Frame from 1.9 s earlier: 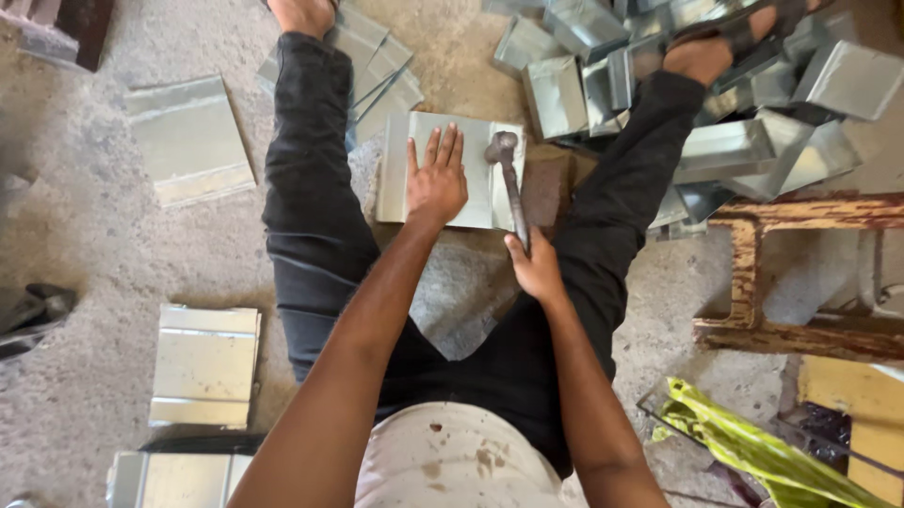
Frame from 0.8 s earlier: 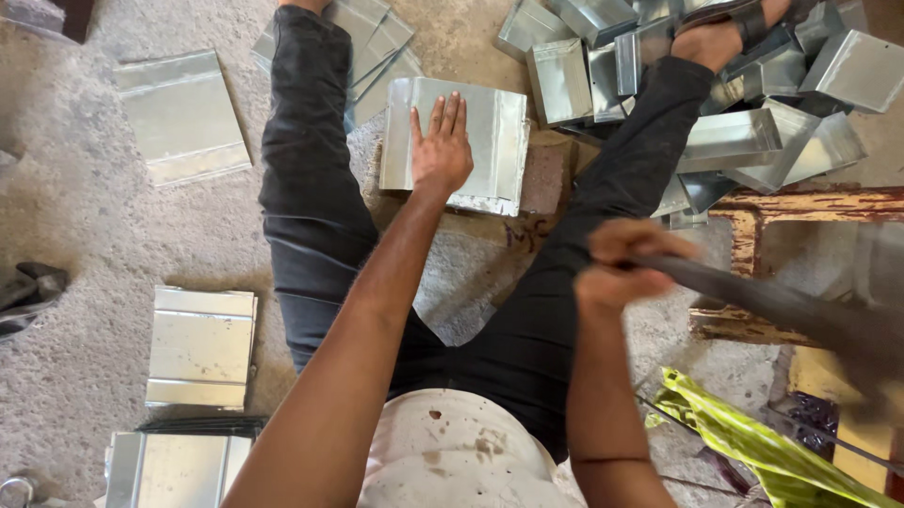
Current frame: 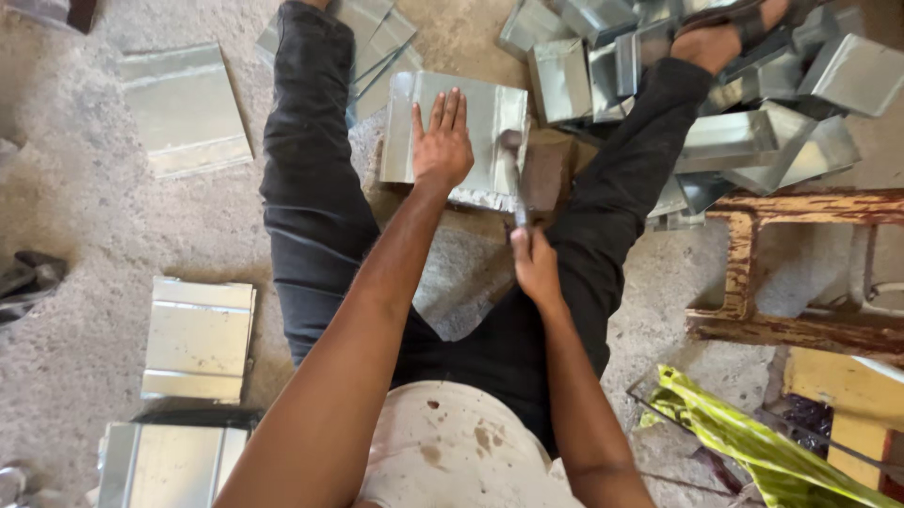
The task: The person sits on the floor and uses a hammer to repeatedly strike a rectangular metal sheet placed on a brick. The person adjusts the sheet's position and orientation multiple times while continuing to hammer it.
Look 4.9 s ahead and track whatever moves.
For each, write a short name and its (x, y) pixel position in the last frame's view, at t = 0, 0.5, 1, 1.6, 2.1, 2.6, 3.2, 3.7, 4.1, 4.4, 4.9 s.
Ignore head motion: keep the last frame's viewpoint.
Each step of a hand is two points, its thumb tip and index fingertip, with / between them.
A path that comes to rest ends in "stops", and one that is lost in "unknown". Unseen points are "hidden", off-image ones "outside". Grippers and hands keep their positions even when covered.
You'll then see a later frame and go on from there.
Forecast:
metal hammer: (517, 198) (741, 308) (771, 289) (747, 245) (574, 205) (521, 226) (574, 238) (613, 213) (597, 175) (559, 193) (523, 174)
ridged rectangular metal sheet: (455, 133) (457, 135) (456, 131) (456, 128) (454, 119) (458, 127) (457, 155) (454, 163) (454, 173) stops
left hand: (464, 131)/(461, 93) (464, 134)/(462, 97) (459, 135)/(458, 95) (457, 133)/(459, 91) (456, 129)/(458, 88) (465, 129)/(465, 91) (467, 158)/(463, 120) (460, 165)/(457, 127) (464, 177)/(458, 138) stops
right hand: (533, 226)/(530, 235) (622, 283)/(618, 261) (670, 306)/(654, 269) (652, 295)/(635, 264) (562, 277)/(548, 276) (521, 275)/(516, 283) (541, 264)/(536, 257) (572, 251)/(550, 240) (596, 229)/(562, 231) (548, 222)/(530, 227) (535, 197)/(524, 204)

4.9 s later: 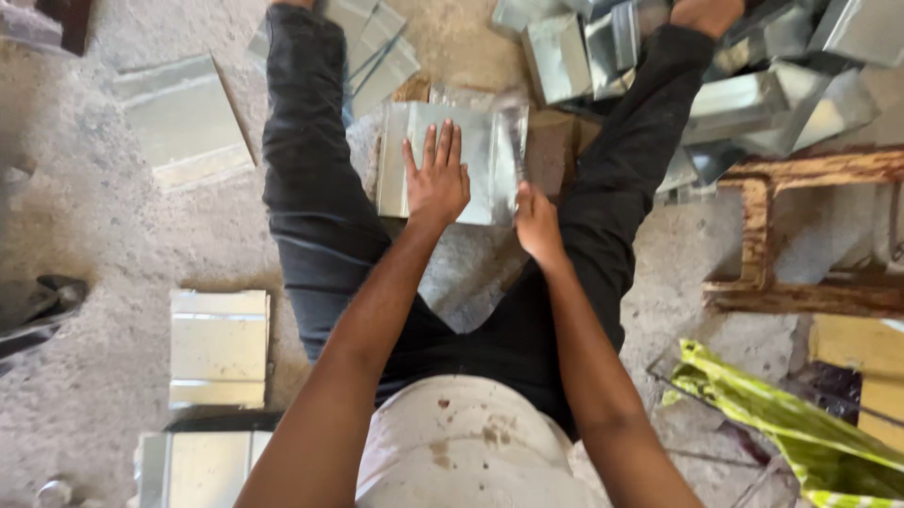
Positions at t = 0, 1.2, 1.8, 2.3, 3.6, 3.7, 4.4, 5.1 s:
metal hammer: (518, 158) (516, 182) (553, 150) (556, 180) (545, 212) (546, 213) (529, 185) (555, 152)
ridged rectangular metal sheet: (449, 164) (444, 141) (446, 152) (446, 119) (443, 151) (448, 155) (450, 162) (456, 156)
left hand: (463, 166)/(453, 126) (456, 138)/(446, 100) (456, 152)/(444, 112) (457, 116)/(444, 78) (429, 172)/(413, 167) (453, 147)/(446, 120) (465, 148)/(456, 112) (469, 145)/(458, 105)
right hand: (533, 181)/(523, 189) (528, 214)/(519, 231) (552, 193)/(545, 212) (542, 215)/(538, 228) (539, 222)/(534, 239) (542, 221)/(535, 240) (521, 220)/(518, 232) (558, 194)/(559, 190)

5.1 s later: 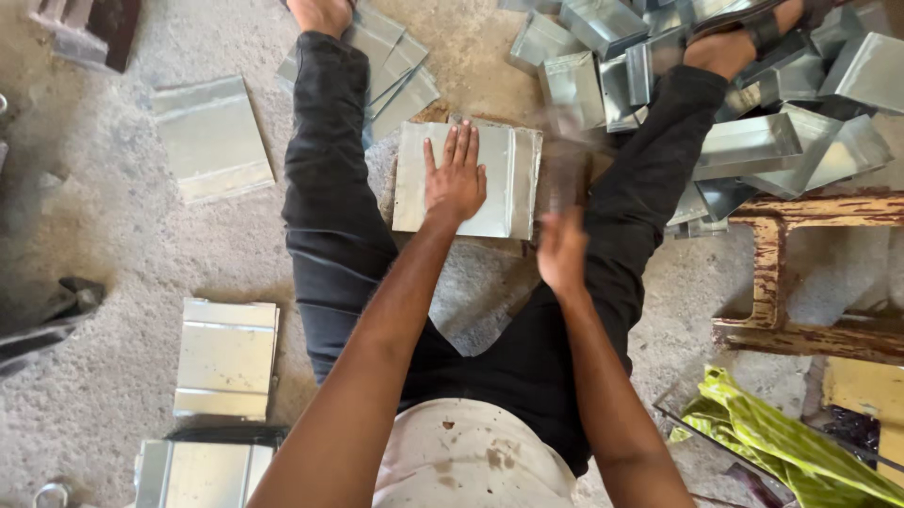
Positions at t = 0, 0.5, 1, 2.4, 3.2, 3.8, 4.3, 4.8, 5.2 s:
metal hammer: (562, 176) (725, 187) (804, 175) (809, 286) (628, 219) (624, 233) (785, 298) (647, 223) (539, 213)
ridged rectangular metal sheet: (468, 179) (463, 180) (463, 163) (473, 152) (467, 151) (466, 146) (465, 144) stops
left hand: (481, 169)/(471, 131) (479, 168)/(469, 135) (480, 163)/(469, 125) (478, 149)/(478, 115) (472, 149)/(468, 118) (467, 141)/(463, 107) stops
right hand: (565, 216)/(566, 213) (622, 209)/(603, 201) (739, 216)/(689, 200) (695, 282)/(675, 247) (569, 258)/(571, 247) (566, 281)/(569, 276) (653, 309)/(635, 282) (614, 301)/(600, 293) (550, 261)/(543, 266)

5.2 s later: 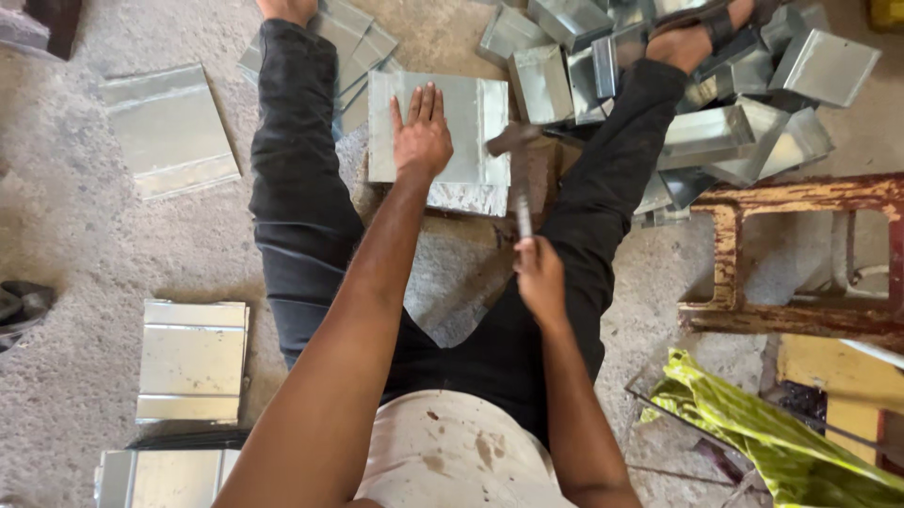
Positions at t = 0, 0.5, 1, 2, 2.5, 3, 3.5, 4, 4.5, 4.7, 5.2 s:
metal hammer: (521, 195) (543, 201) (720, 225) (588, 148) (525, 170) (550, 180) (629, 152) (523, 157) (530, 162) (534, 170) (525, 167)
ridged rectangular metal sheet: (439, 128) (444, 141) (443, 153) (447, 161) (444, 167) (445, 170) (446, 169) (446, 167) (447, 162) (442, 145) (436, 148)
left hand: (442, 125)/(437, 90) (446, 136)/(441, 101) (446, 148)/(440, 116) (448, 163)/(444, 128) (447, 166)/(441, 130) (447, 168)/(442, 133) (449, 169)/(443, 134) (449, 168)/(443, 132) (448, 155)/(441, 118) (443, 142)/(435, 106) (438, 144)/(431, 107)
right hand: (533, 241)/(526, 247) (535, 246)/(533, 249) (609, 258)/(602, 243) (580, 224)/(564, 227) (534, 216)/(529, 222) (542, 217)/(540, 218) (585, 202)/(567, 197) (530, 195)/(528, 198) (537, 211)/(530, 220) (527, 213)/(529, 211) (537, 212)/(532, 221)

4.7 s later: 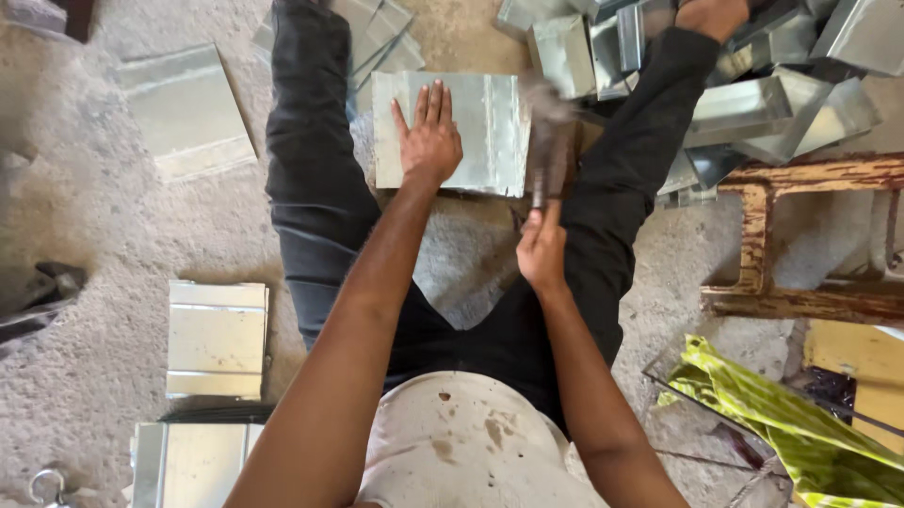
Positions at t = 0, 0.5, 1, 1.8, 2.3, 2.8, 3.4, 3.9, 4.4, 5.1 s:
metal hammer: (544, 158) (535, 155) (546, 137) (543, 186) (533, 181) (534, 175) (542, 161) (552, 133) (522, 176) (524, 181)
ridged rectangular metal sheet: (448, 131) (441, 134) (439, 140) (444, 118) (291, 91) (131, 124) stops
ridged rectangular metal sheet: (216, 340) (216, 340) (216, 340) (216, 340) (216, 340) (216, 340) (217, 325) hidden hidden (407, 138)
left hand: (450, 127)/(442, 88) (445, 129)/(437, 89) (440, 139)/(432, 99) (395, 103)/(355, 86) (250, 160)/(239, 152) (264, 239)/(232, 243) (279, 286)/(261, 256) (280, 204)/(263, 183) unknown
right hand: (536, 204)/(539, 200) (547, 203)/(541, 211) (551, 184)/(551, 191) (535, 230)/(549, 240) (521, 220)/(530, 234) (522, 219)/(530, 232) (523, 206)/(531, 216) (534, 175)/(550, 169) (507, 197)/(505, 196) (531, 203)/(526, 186)

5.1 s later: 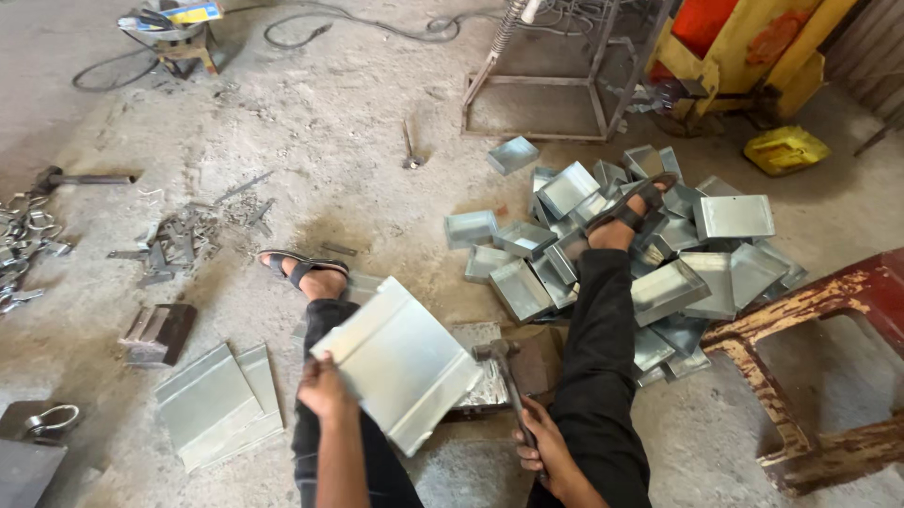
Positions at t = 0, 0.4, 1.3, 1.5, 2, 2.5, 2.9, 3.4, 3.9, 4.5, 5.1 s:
metal hammer: (514, 395) (530, 406) (522, 421) (507, 444) (588, 391) (497, 424) (753, 480) (614, 348) (524, 405) (514, 405) (531, 390)
ridged rectangular metal sheet: (397, 364) (446, 371) (440, 338) (438, 334) (431, 334) (430, 327) (431, 334) (436, 334) (436, 338) (437, 334) (425, 345)
left hand: (323, 351)/(324, 349) (402, 356)/(388, 357) (433, 349)/(413, 347) (432, 346)/(414, 348) (436, 343)/(415, 345) (438, 340)/(417, 340) (438, 342)/(418, 344) (438, 343)/(421, 346) (435, 344)/(419, 343) (437, 343)/(421, 345) (424, 357)/(406, 357)
right hand: (524, 413)/(519, 400) (528, 433)/(533, 417) (519, 457)/(519, 454) (507, 467)/(513, 470) (584, 440)/(568, 450) (513, 454)/(516, 473) (722, 491)/(661, 440) (607, 420)/(590, 429) (549, 436)/(544, 457) (536, 433)/(533, 447) (547, 429)/(544, 433)

